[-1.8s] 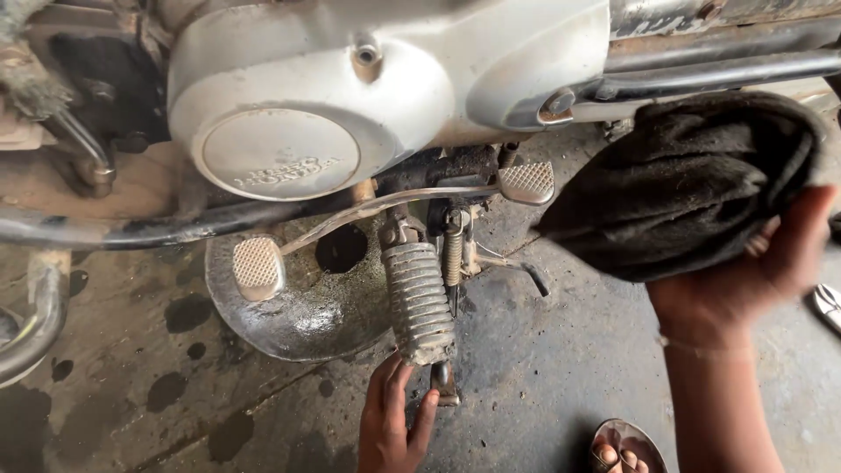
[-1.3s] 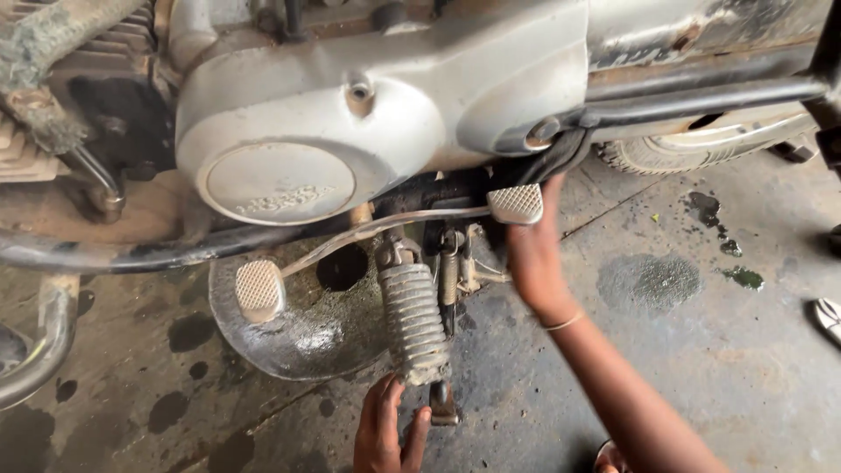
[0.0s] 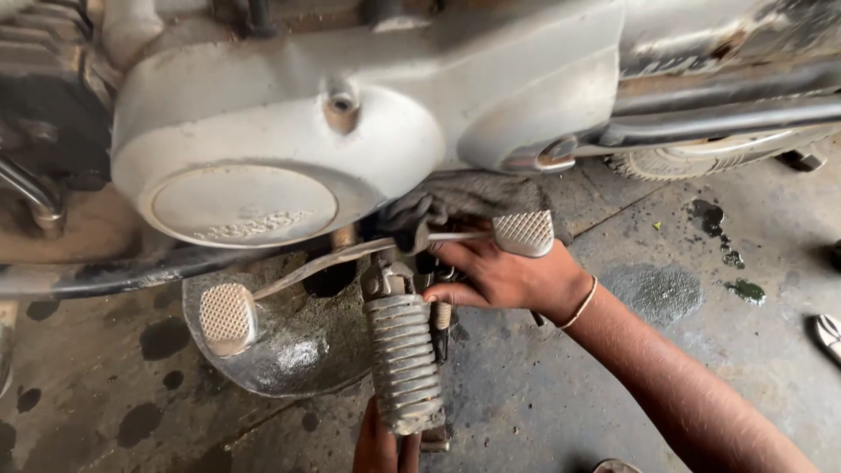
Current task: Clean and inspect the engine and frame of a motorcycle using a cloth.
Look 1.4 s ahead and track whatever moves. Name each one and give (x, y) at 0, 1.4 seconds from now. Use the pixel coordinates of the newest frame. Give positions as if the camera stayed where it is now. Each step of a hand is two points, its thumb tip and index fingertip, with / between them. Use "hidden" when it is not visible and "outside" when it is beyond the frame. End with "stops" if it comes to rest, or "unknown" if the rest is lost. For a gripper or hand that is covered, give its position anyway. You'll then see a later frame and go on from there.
dark grey cleaning cloth: (460, 204) (556, 306)
left hand: (414, 419)/(400, 379) (386, 414)/(367, 383)
right hand: (428, 299)/(421, 225) (599, 322)/(595, 309)

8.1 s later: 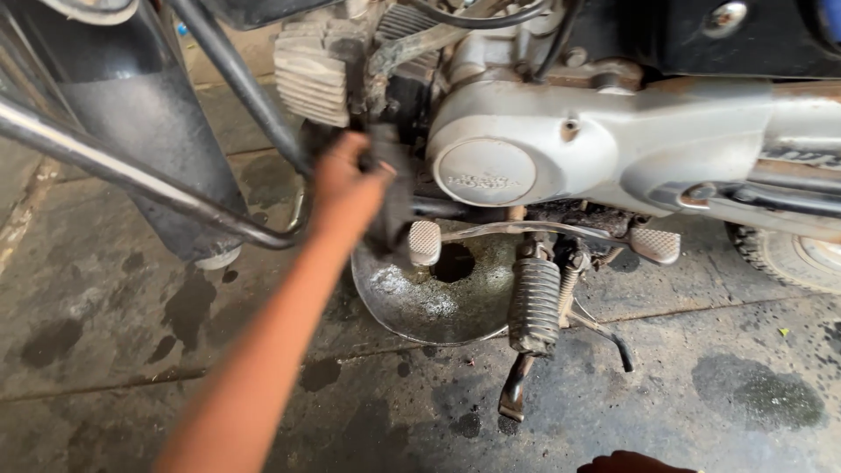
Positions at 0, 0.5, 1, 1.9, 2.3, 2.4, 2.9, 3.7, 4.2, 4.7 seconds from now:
dark grey cleaning cloth: (381, 184) (406, 172) (400, 182) (378, 192) (387, 172) (388, 171) (398, 162) (399, 162) (383, 181) (373, 186)
left hand: (391, 170)/(383, 145) (436, 209)/(417, 206) (480, 180)/(460, 154) (474, 202)/(448, 173) (474, 213)/(451, 157) (471, 218)/(444, 172) (449, 211)/(441, 192) (444, 205)/(422, 189) (444, 193)/(444, 162) (425, 191)/(433, 184)

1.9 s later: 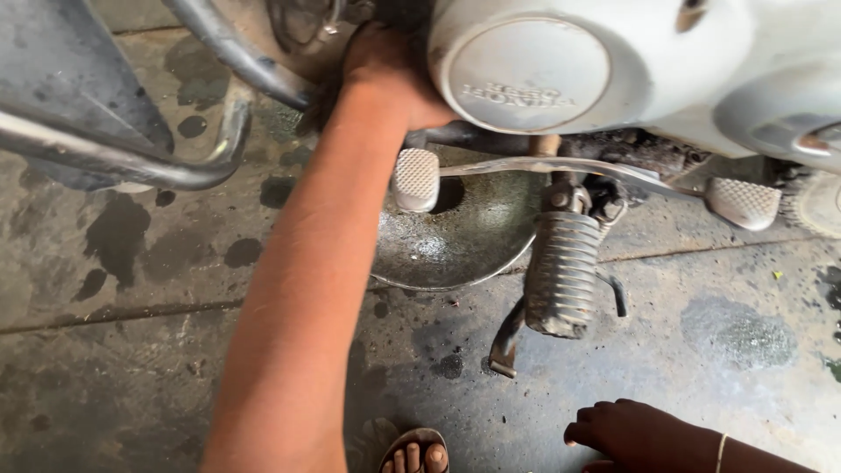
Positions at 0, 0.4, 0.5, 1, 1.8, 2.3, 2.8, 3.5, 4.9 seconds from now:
dark grey cleaning cloth: (335, 85) (348, 54) (348, 51) (365, 37) (365, 38) (342, 70) (326, 75) (341, 91) outside
left hand: (472, 107)/(435, 62) (472, 123)/(442, 37) (468, 130)/(430, 60) (439, 119)/(426, 91) (430, 110)/(399, 85) (430, 93)/(431, 46) (403, 87)/(415, 77) (446, 96)/(446, 84) outside
right hand: (587, 470)/(573, 444) outside/(574, 458) outside/(576, 460) outside/(578, 463) outside/(587, 471) outside outside/(599, 472) outside outside/(623, 460)

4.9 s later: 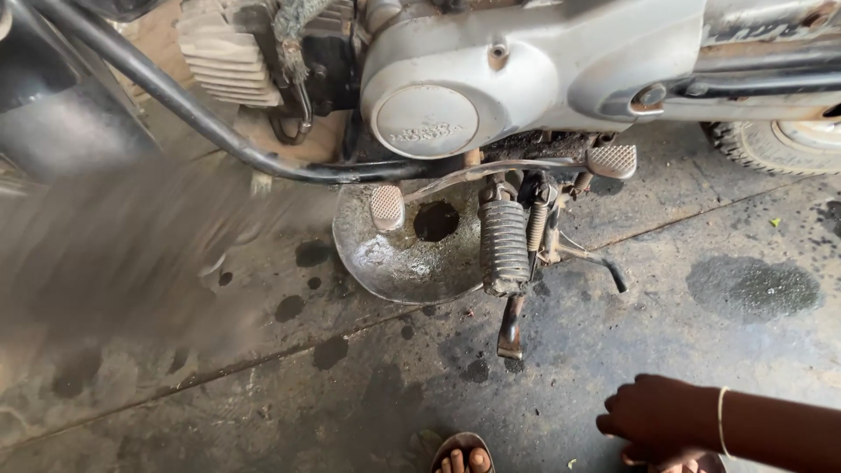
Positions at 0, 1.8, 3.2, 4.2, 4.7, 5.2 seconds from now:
dark grey cleaning cloth: (112, 269) hidden (408, 185) (428, 277) (372, 358) (326, 423)
right hand: (626, 465)/(619, 437) (557, 181)/(574, 142) (538, 192)/(565, 147) (542, 188)/(565, 146) (547, 182)/(569, 140) (540, 193)/(557, 151)

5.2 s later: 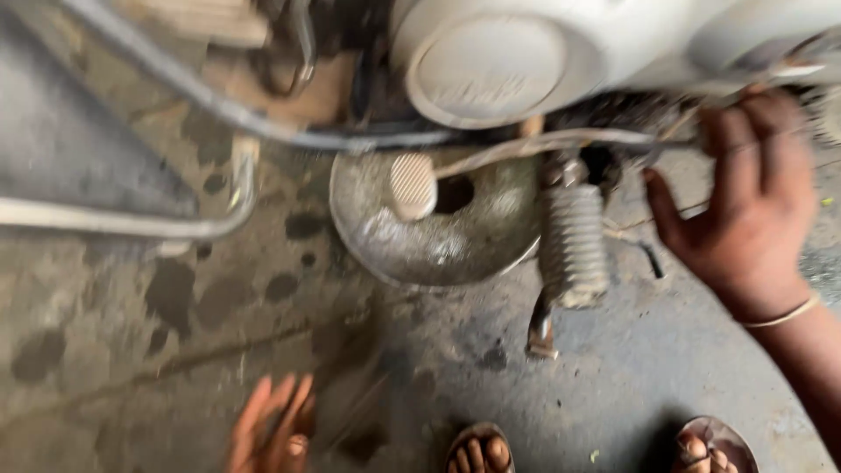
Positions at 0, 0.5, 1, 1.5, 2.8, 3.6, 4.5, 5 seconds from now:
dark grey cleaning cloth: (344, 407) (398, 337) (342, 398) hidden (425, 229) (454, 188) (427, 157) (406, 256)
left hand: (252, 410)/(267, 373) (457, 341)/(438, 304) (368, 442)/(372, 400) unknown
right hand: (656, 167)/(711, 113) (657, 171)/(714, 115) (666, 152)/(734, 97) (657, 156)/(718, 92) (642, 163)/(717, 98) (637, 156)/(715, 94) (639, 169)/(719, 99) (651, 168)/(733, 105)

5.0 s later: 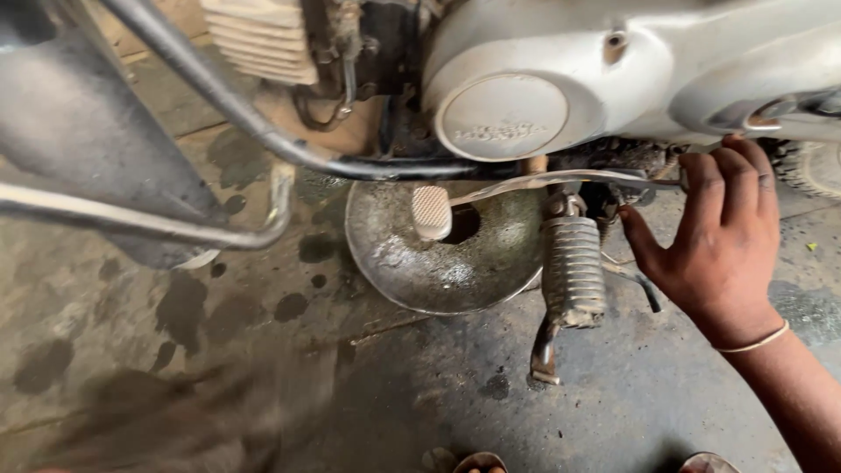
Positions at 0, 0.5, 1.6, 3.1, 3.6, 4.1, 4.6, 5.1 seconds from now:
dark grey cleaning cloth: (419, 285) (399, 384) (614, 463) (610, 377) (575, 376) (539, 439) (702, 412) outside
right hand: (631, 207)/(691, 154) (629, 204)/(678, 154) outside/(603, 421) (609, 363)/(604, 323) (575, 361)/(572, 323) (539, 429)/(536, 393) (766, 410)/(759, 357) (829, 331)/(839, 294)

